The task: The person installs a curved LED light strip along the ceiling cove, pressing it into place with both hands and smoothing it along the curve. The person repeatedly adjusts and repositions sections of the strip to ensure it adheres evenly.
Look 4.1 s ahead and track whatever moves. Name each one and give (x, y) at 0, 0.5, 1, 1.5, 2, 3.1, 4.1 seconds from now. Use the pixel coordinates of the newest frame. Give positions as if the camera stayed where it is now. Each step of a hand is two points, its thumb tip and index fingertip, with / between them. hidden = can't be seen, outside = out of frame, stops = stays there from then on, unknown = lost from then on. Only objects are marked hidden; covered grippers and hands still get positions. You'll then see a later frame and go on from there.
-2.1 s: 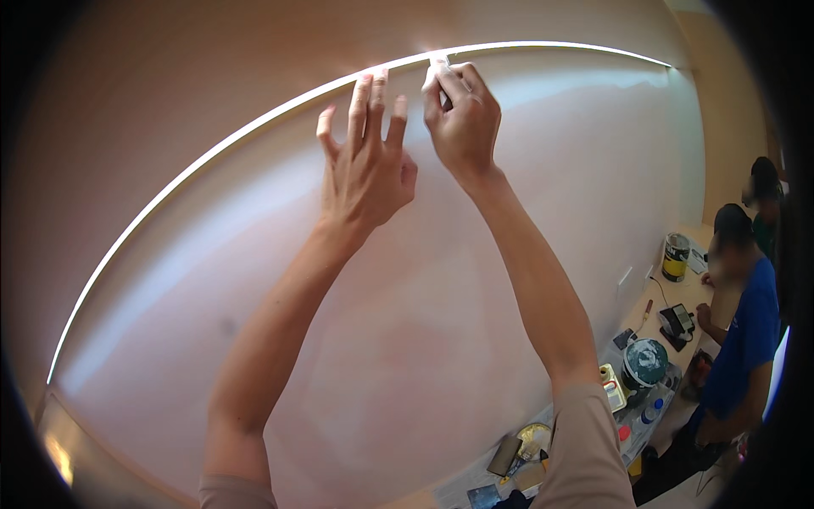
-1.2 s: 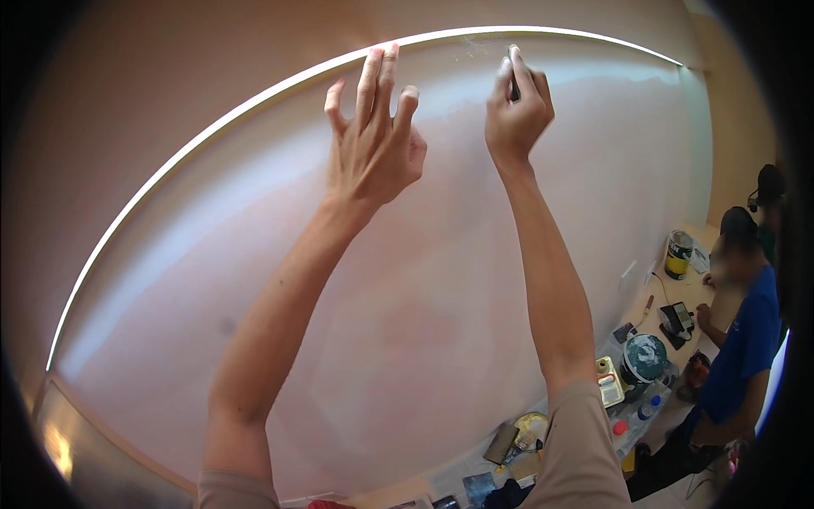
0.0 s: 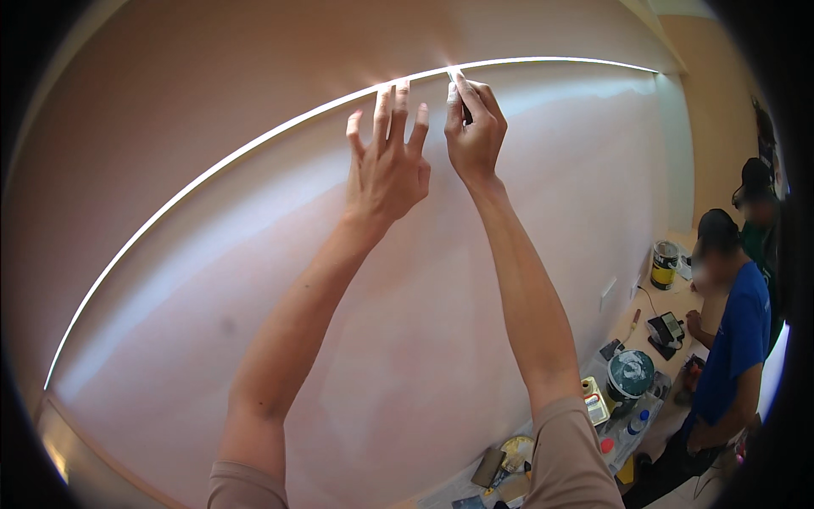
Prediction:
small black utility knife: (466, 109) (438, 112) (453, 106) (460, 100) (473, 102) (482, 110) (454, 118)
left hand: (412, 157)/(424, 111) (410, 158)/(417, 112) (409, 154)/(414, 116) (406, 152)/(412, 113) (410, 158)/(417, 117) (422, 166)/(426, 128) (423, 165)/(423, 133)
right hand: (454, 89)/(454, 71) (428, 99)/(427, 84) (443, 91)/(445, 74) (450, 86)/(449, 74) (464, 91)/(464, 82) (470, 91)/(470, 81) (446, 96)/(447, 82)

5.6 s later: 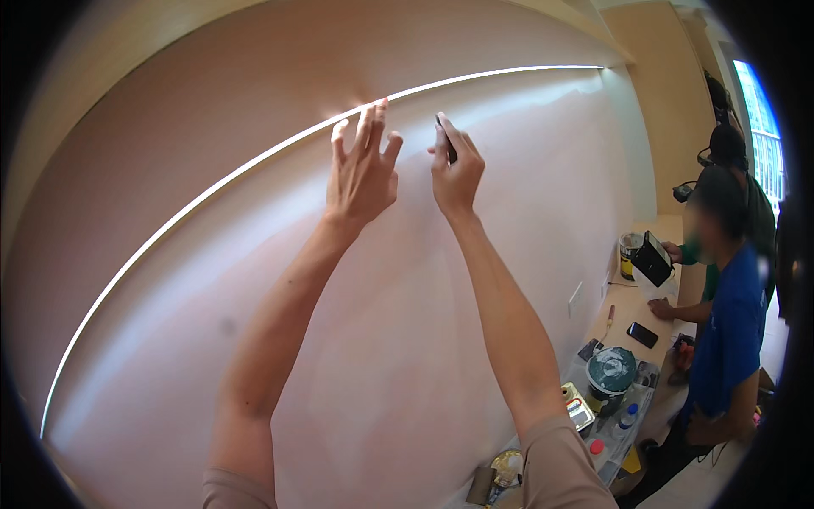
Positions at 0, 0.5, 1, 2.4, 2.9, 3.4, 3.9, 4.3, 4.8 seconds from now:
small black utility knife: (449, 145) (408, 127) (403, 126) (398, 112) (426, 113) (426, 107) (426, 105) (409, 124) (420, 170)
left hand: (390, 166)/(398, 140) (383, 160)/(385, 130) (373, 140)/(373, 130) (365, 140)/(368, 122) (364, 139)/(367, 125) (358, 136)/(361, 125) (357, 136)/(358, 126) (350, 140)/(358, 122) (411, 123)/(419, 102)
right hand: (440, 135)/(440, 118) (399, 112)/(399, 94) (397, 110)/(396, 96) (387, 116)/(380, 97) (424, 97)/(422, 89) (423, 91)/(423, 81) (421, 92)/(420, 89) (405, 108)/(405, 91) (414, 158)/(416, 143)

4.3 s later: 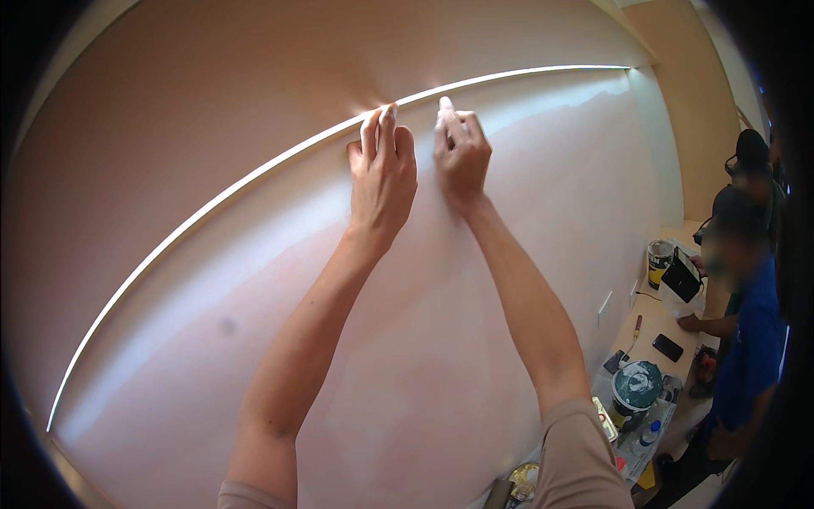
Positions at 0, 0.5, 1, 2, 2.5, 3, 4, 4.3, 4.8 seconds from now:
small black utility knife: (449, 137) (461, 186) (453, 179) outside hidden hidden hidden hidden (720, 332)
left hand: (389, 157)/(398, 138) (450, 135)/(458, 114) (445, 138)/(453, 117) (181, 196)/(172, 132) (196, 186)/(157, 137) (219, 206)/(195, 154) (216, 209)/(196, 158) (376, 286)/(346, 217) (487, 197)/(459, 137)
right hand: (445, 121)/(444, 103) (455, 173)/(456, 157) (445, 168)/(447, 150) outside unknown

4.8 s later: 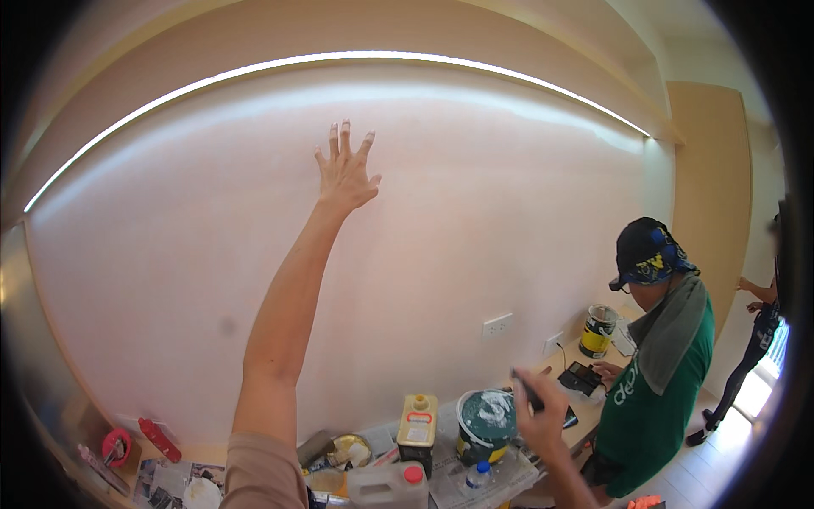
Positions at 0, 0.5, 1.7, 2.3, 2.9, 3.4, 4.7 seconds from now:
small black utility knife: (529, 393) (449, 108) (430, 96) (415, 90) (404, 89) (392, 89) (414, 62)
left hand: (374, 181)/(370, 134) (379, 198)/(369, 142) unknown
right hand: (519, 388)/(518, 372) (441, 103)/(440, 92) (425, 87)/(425, 85) (408, 85)/(410, 81) (398, 82)/(401, 77) (387, 79)/(390, 75) (409, 56)/(411, 50)

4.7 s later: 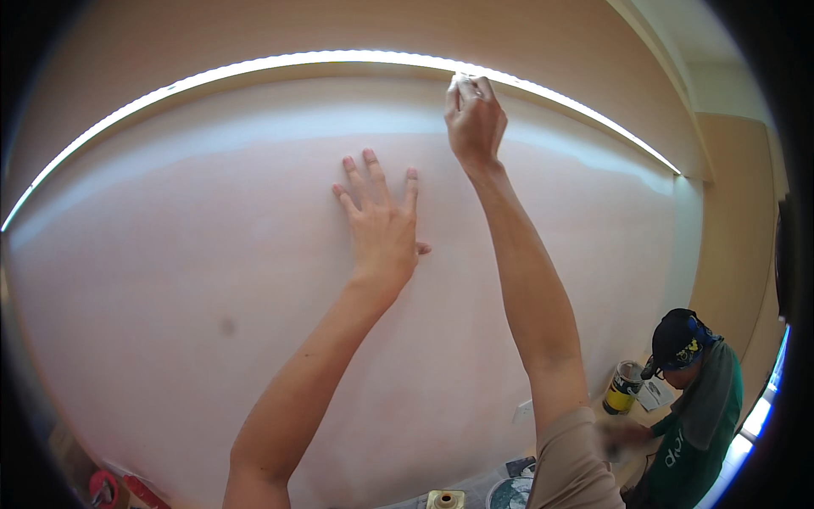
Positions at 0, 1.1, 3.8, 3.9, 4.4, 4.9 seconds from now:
small black utility knife: (460, 95) (455, 75) (509, 104) (524, 86) (532, 69) (516, 5)
left hand: (424, 243)/(412, 169) (421, 230)/(413, 150) unknown
right hand: (454, 87)/(455, 80) (445, 61)/(448, 59) (510, 88)/(510, 69) (525, 91)/(528, 68) (529, 63)/(527, 45) outside

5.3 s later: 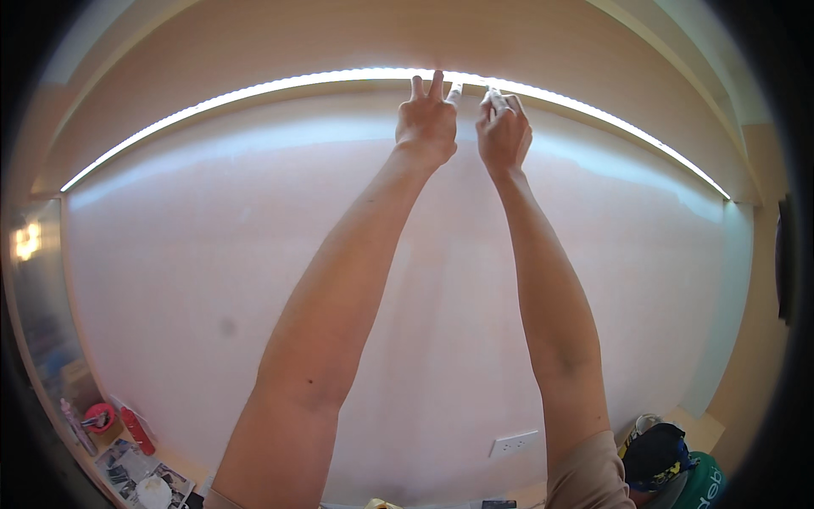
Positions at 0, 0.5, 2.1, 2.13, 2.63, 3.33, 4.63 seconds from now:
small black utility knife: (492, 109) (488, 104) (505, 111) (492, 111) (495, 105) (517, 110) (539, 116)
left hand: (439, 137)/(453, 87) (440, 128)/(454, 85) (440, 136)/(458, 87) (441, 137)/(459, 88) (430, 128)/(454, 83) (431, 132)/(458, 79) (448, 108)/(453, 76)
right hand: (481, 97)/(485, 88) (479, 92)/(483, 91) (494, 99)/(497, 103) (483, 99)/(487, 103) (492, 96)/(494, 99) (514, 99)/(515, 101) (526, 97)/(525, 94)

